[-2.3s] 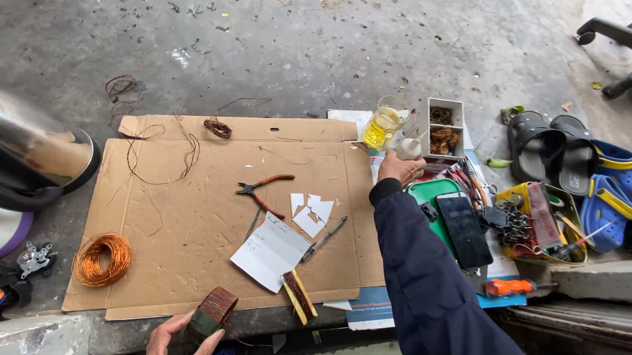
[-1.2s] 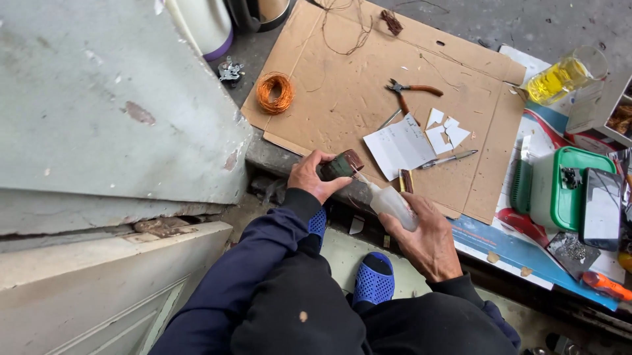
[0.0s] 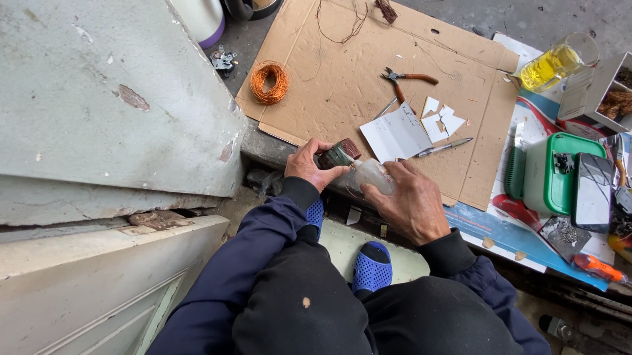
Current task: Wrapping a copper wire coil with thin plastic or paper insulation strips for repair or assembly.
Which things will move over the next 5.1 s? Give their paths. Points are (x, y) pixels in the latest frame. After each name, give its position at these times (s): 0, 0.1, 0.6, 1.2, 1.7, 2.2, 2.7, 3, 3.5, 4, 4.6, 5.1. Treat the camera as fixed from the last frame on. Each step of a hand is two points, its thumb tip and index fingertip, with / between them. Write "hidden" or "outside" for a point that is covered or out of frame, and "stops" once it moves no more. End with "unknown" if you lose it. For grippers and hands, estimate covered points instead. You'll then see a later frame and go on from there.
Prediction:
translucent squeeze bottle with nozzle: (373, 177) (373, 175) (373, 173) (375, 179) (375, 179) (467, 184) (484, 158) stops
right hand: (365, 187)/(383, 170) (366, 185)/(383, 166) (368, 188)/(384, 164) (369, 192)/(385, 165) (367, 191)/(386, 168) (454, 187)/(469, 174) (461, 188)/(482, 181) (338, 128)/(345, 137) (337, 141)/(338, 144) (341, 147)/(340, 145) (341, 148)/(338, 146) (341, 151)/(345, 137)

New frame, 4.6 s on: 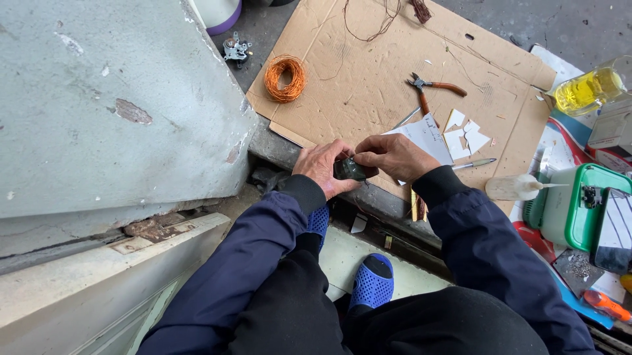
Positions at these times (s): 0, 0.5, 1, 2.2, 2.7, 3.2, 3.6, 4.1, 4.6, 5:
left hand: (356, 186)/(349, 158) (357, 185)/(348, 151) (355, 182)/(349, 154) (358, 180)/(349, 152) (356, 180)/(348, 152) (359, 178)/(350, 151) (359, 178)/(350, 151) (358, 177)/(350, 149) (356, 159)/(358, 136) (307, 150)/(305, 171)
right hand: (358, 158)/(355, 153) (359, 160)/(363, 144) (357, 159)/(366, 143) (354, 157)/(365, 141) (353, 158)/(366, 142) (354, 158)/(364, 143) (355, 158)/(366, 143) (410, 173)/(426, 157) (441, 201)/(441, 195) (366, 191)/(353, 147)

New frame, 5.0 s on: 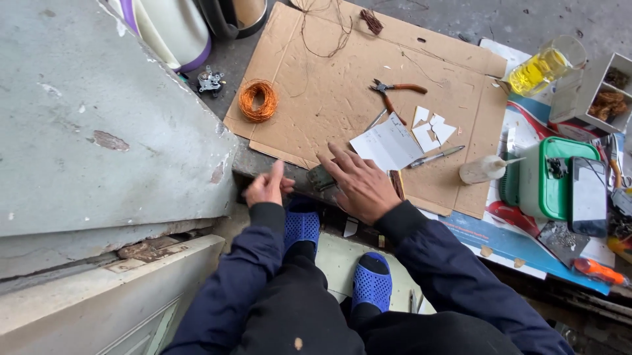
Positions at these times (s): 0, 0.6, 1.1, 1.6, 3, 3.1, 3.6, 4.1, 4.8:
ring-shaped copper coil with green insulation: (327, 176) (338, 168) (349, 167) (356, 164) stops
left hand: (283, 163)/(284, 183) (326, 187)/(318, 163) (350, 172)/(343, 161) (360, 168)/(351, 160) (363, 163)/(353, 153) (364, 163)/(354, 153) (364, 163)/(354, 154) (359, 176)/(349, 134) (356, 178)/(346, 148)
right hand: (342, 194)/(322, 154) (349, 181)/(341, 145) (372, 174)/(378, 154) (360, 183)/(356, 186) (360, 173)/(353, 179) (360, 171)/(352, 178) (357, 176)/(355, 176) (364, 182)/(363, 171) (362, 180)/(361, 171)

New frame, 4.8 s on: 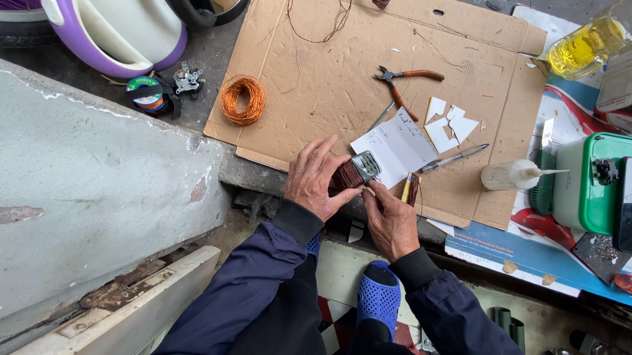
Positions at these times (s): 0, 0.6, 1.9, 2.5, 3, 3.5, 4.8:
ring-shaped copper coil with green insulation: (357, 171) (355, 169) (367, 173) (362, 174) (360, 171) (357, 176) (359, 208)
left hand: (359, 190)/(348, 157) (354, 187)/(346, 157) (368, 169)/(360, 158) (356, 144)/(355, 157) (367, 171)/(350, 170) (362, 176)/(346, 176) (370, 177)/(357, 196)
right hand: (366, 193)/(365, 182) (369, 195)/(363, 186) (375, 201)/(363, 194) (373, 202)/(362, 194) (370, 202)/(365, 191) (373, 209)/(367, 204) (388, 182)/(385, 179)

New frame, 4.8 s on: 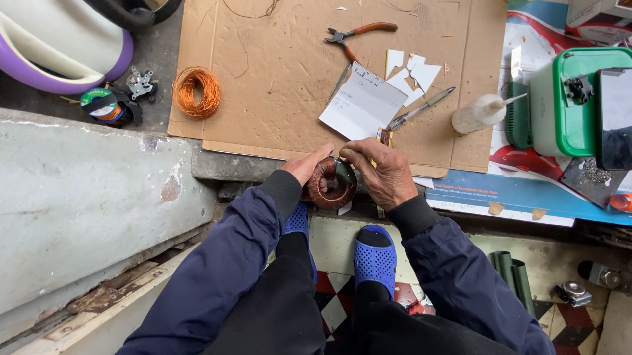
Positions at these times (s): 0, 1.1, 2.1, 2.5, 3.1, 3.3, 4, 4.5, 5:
ring-shaped copper coil with green insulation: (332, 182) (332, 163) (331, 162) (332, 160) (334, 162) (334, 164) (327, 166) stops
left hand: (336, 149)/(330, 171) (349, 176)/(335, 161) (344, 184)/(335, 151) (346, 178)/(330, 153) (345, 180)/(334, 150) (345, 182)/(337, 150) (343, 185)/(337, 154) (341, 188)/(337, 153) (342, 190)/(338, 153)
right hand: (346, 150)/(342, 147) (341, 150)/(344, 150) (335, 145)/(340, 149) (340, 158)/(346, 167) (334, 138)/(343, 143) (332, 137)/(339, 141) (323, 141)/(331, 145) stops

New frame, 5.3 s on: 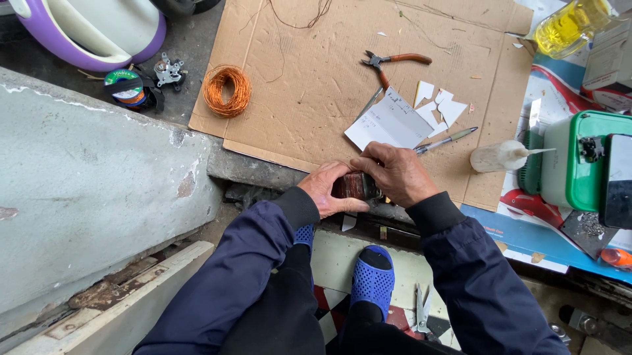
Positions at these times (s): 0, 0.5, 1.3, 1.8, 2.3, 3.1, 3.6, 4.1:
ring-shaped copper coil with green insulation: (355, 186) (357, 184) (364, 192) (362, 200) (430, 220) (353, 217) (351, 281) (358, 293)
yellow winding shuttle with copper wire: hidden (395, 180) (398, 170) (407, 181) (477, 200) hidden hidden (353, 271)
left hand: (363, 209)/(361, 172) (365, 182)/(354, 174) (386, 199)/(360, 186) (381, 224)/(350, 179) (444, 259)/(459, 154) (355, 214)/(337, 198) (378, 305)/(340, 247) (382, 330)/(339, 269)
right hand: (355, 161)/(363, 169) (428, 126)/(419, 130) (387, 189)/(398, 180) (408, 195)/(404, 184) (571, 150)/(553, 165) (338, 293)/(329, 260) (367, 284)/(354, 285) (372, 291)/(358, 289)

